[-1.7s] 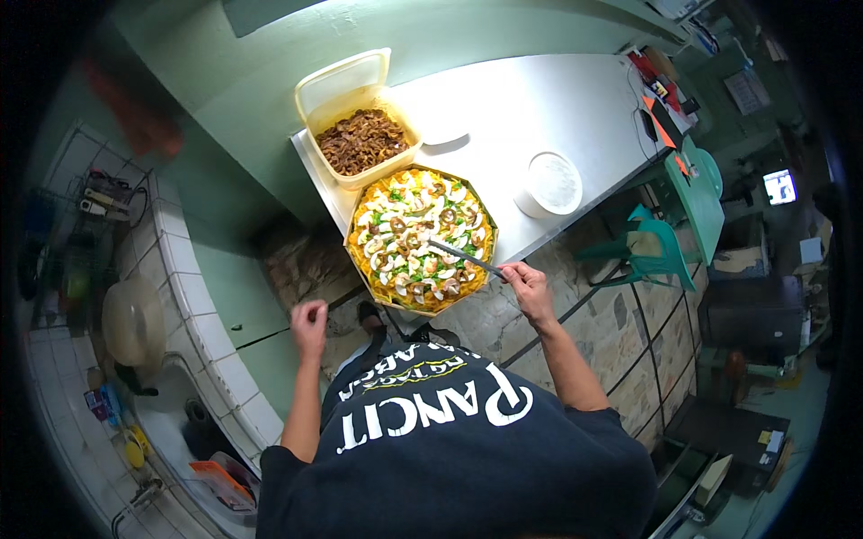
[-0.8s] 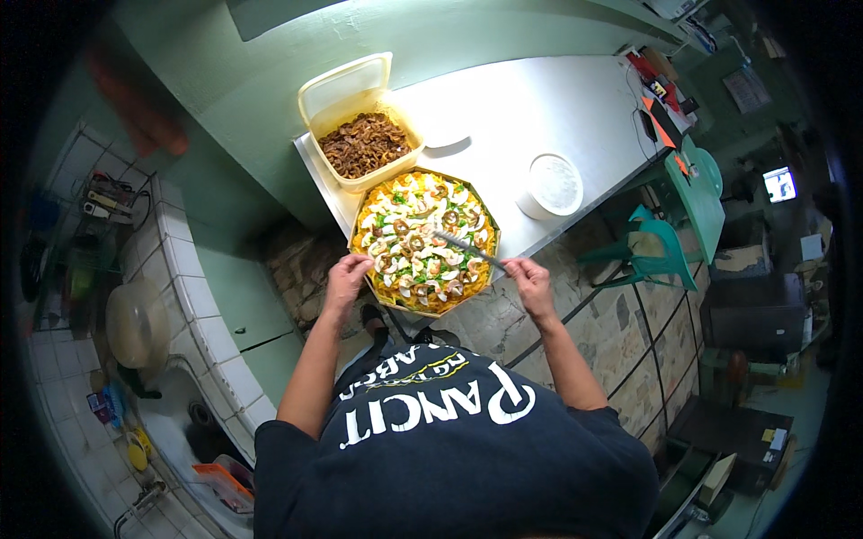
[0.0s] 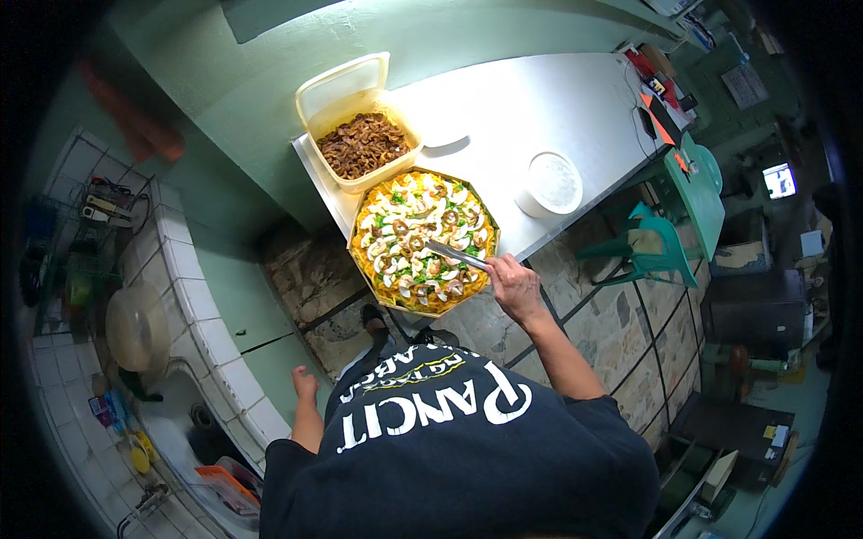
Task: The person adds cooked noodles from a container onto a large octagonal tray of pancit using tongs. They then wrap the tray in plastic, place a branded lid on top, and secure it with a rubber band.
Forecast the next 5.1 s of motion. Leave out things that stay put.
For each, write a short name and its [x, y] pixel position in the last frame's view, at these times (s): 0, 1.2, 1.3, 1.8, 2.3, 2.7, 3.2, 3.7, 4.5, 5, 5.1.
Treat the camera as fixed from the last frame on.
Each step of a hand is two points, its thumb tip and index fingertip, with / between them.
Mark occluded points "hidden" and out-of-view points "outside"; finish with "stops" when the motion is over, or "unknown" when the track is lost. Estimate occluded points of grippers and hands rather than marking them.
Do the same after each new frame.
metal tongs: [462, 256] [496, 254] [498, 249] [492, 256] [494, 245] [494, 254] [491, 259] [522, 251] [628, 242] [627, 227] [616, 217]
round white plastic tub lid: [554, 182] [554, 182] [554, 182] [554, 182] [554, 182] [554, 182] [554, 182] [554, 182] [557, 182] [588, 170] [589, 153]
left hand: [310, 371]/[308, 371] [313, 371]/[313, 369] [313, 371]/[314, 370] [314, 366]/[314, 364] [317, 366]/[316, 365] [315, 372]/[318, 375] [317, 369]/[318, 369] [329, 205]/[331, 202] [536, 213]/[544, 201] [566, 186]/[571, 173] [574, 175]/[573, 159]
right hand: [490, 268]/[492, 266] [523, 267]/[524, 266] [532, 263]/[531, 263] [521, 271]/[523, 267] [529, 260]/[527, 256] [524, 267]/[525, 264] [523, 268]/[523, 268] [553, 269]/[548, 270] [646, 272]/[638, 271] [644, 252]/[638, 250] [632, 242]/[631, 239]

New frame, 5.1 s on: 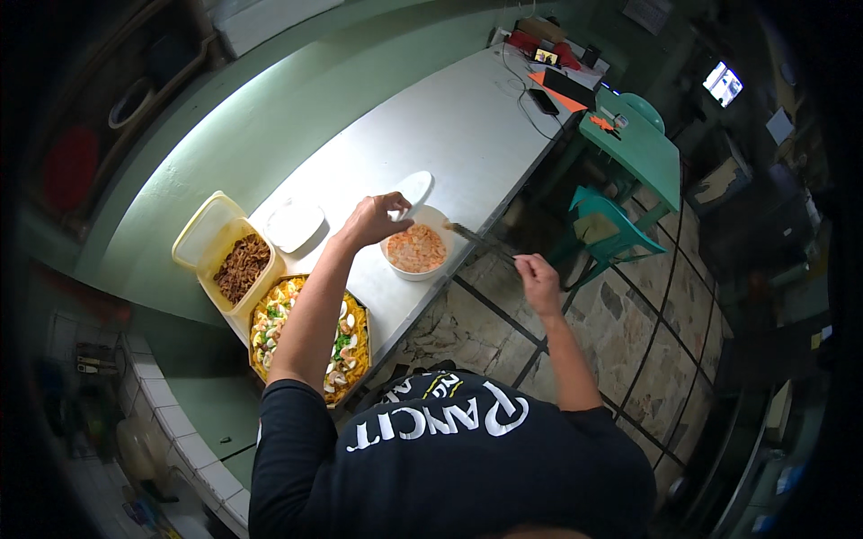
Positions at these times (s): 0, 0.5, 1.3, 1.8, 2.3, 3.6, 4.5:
metal tongs: [485, 243] [437, 241] [363, 328] [364, 323] [521, 255] [264, 253] [326, 345]
round white plastic tub lid: [410, 194] [283, 233] [325, 500] [204, 419] [415, 235] stops
left hand: [409, 225]/[407, 206] [259, 262]/[263, 257] [317, 497]/[318, 502] [219, 436]/[216, 435] [417, 267]/[419, 260] [313, 487]/[315, 495] [297, 457]/[302, 466]
right hand: [516, 262]/[517, 258] [458, 239]/[465, 241] [393, 318]/[397, 320] [393, 315]/[396, 314] [549, 278]/[539, 281] [281, 249]/[290, 248] [356, 347]/[359, 342]

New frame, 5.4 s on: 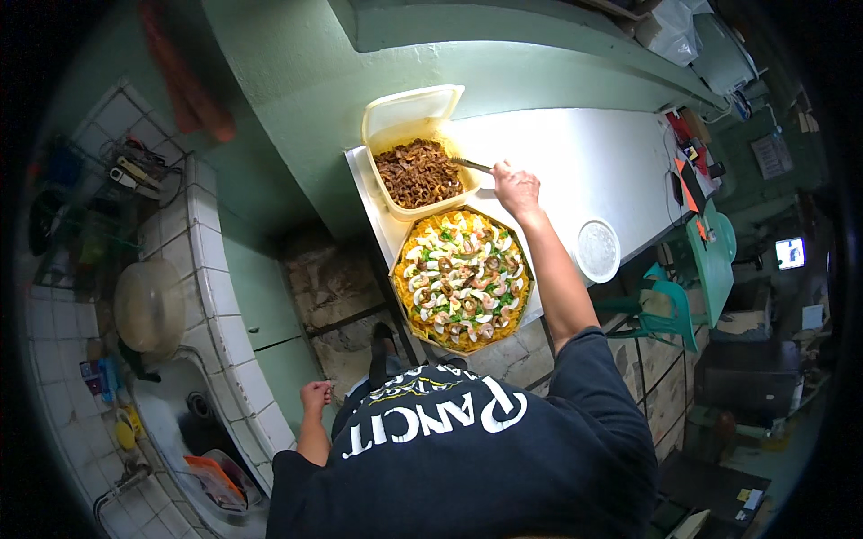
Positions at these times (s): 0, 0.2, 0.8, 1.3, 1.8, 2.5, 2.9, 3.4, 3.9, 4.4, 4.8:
metal tongs: [475, 166] [481, 158] [441, 138] [430, 140] [457, 137] [515, 292] [522, 290] [469, 189] [454, 183] [469, 182] [460, 180]
right hand: [491, 173]/[496, 176] [500, 169]/[505, 173] [456, 141]/[457, 140] [446, 133]/[451, 137] [483, 144]/[485, 145] [545, 308]/[541, 305] [554, 303]/[551, 299] [496, 193]/[496, 195] [474, 184]/[478, 187] [487, 187]/[491, 193] [482, 183]/[486, 187]

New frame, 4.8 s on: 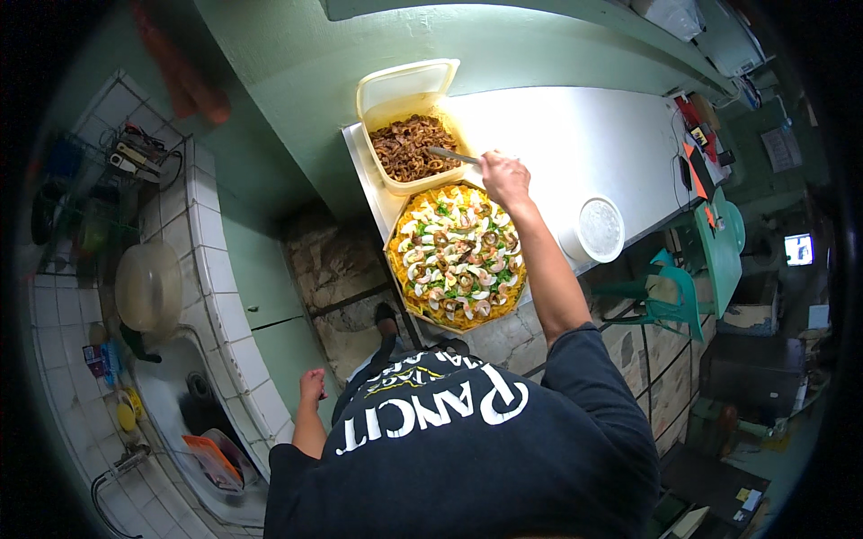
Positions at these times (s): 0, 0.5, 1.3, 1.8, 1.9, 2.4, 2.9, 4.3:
metal tongs: [457, 156] [535, 262] [452, 152] [403, 146] [409, 142] [529, 266] [529, 216] [495, 214]
left hand: [323, 368]/[323, 371] [325, 361]/[326, 363] [323, 360]/[323, 362] [317, 379]/[317, 380] [318, 375]/[318, 376] [328, 362]/[327, 364] [333, 352]/[333, 353] [325, 357]/[326, 359]
right hand: [480, 159]/[484, 164] [570, 274]/[566, 274] [479, 164]/[484, 167] [426, 150]/[428, 151] [434, 145]/[439, 148] [558, 285]/[558, 281] [561, 246]/[560, 240] [522, 232]/[523, 223]

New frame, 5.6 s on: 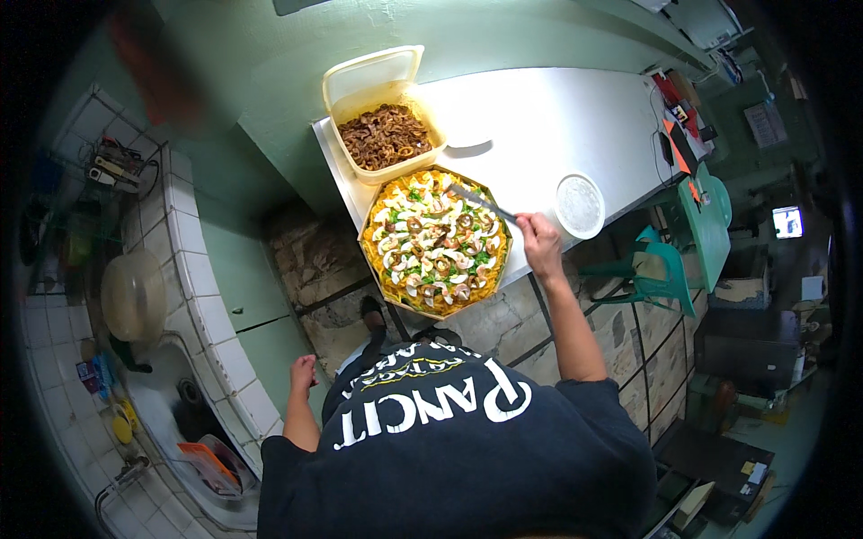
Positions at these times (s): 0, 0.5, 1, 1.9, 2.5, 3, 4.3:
metal tongs: [485, 203] [461, 223] [448, 162] [432, 217] [357, 216] [403, 122] [467, 230]
left hand: [313, 356]/[314, 358] [319, 369]/[319, 376] [321, 374]/[318, 375] [312, 364]/[314, 366] [312, 366]/[313, 368] [308, 376]/[310, 378] [317, 367]/[318, 368]
right hand: [521, 218]/[519, 218] [496, 237]/[493, 235] [489, 182]/[486, 180] [462, 228]/[467, 228] [407, 233]/[407, 226] [421, 122]/[430, 126] [509, 237]/[505, 237]

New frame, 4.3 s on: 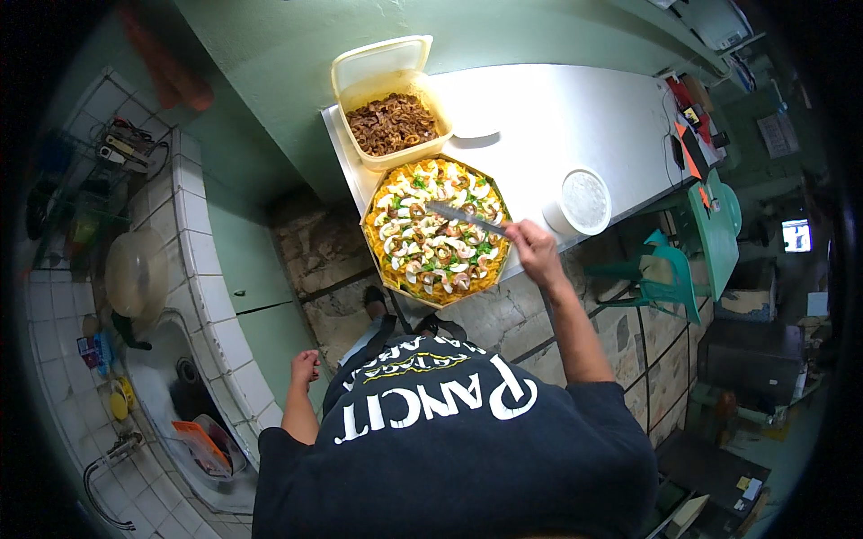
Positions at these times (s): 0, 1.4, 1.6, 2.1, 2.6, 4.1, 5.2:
metal tongs: [469, 218] [381, 124] [390, 119] [386, 124] [397, 118] [434, 117] [534, 188]
left hand: [316, 352]/[317, 354] [298, 343]/[300, 344] [301, 350]/[302, 350] [308, 362]/[308, 362] [308, 365]/[308, 364] [312, 354]/[314, 355] [316, 348]/[317, 350]
right hand: [511, 227]/[507, 227] [400, 124]/[408, 129] [409, 121]/[416, 125] [404, 125]/[413, 129] [428, 123]/[430, 128] [453, 119]/[460, 123] [570, 207]/[566, 207]

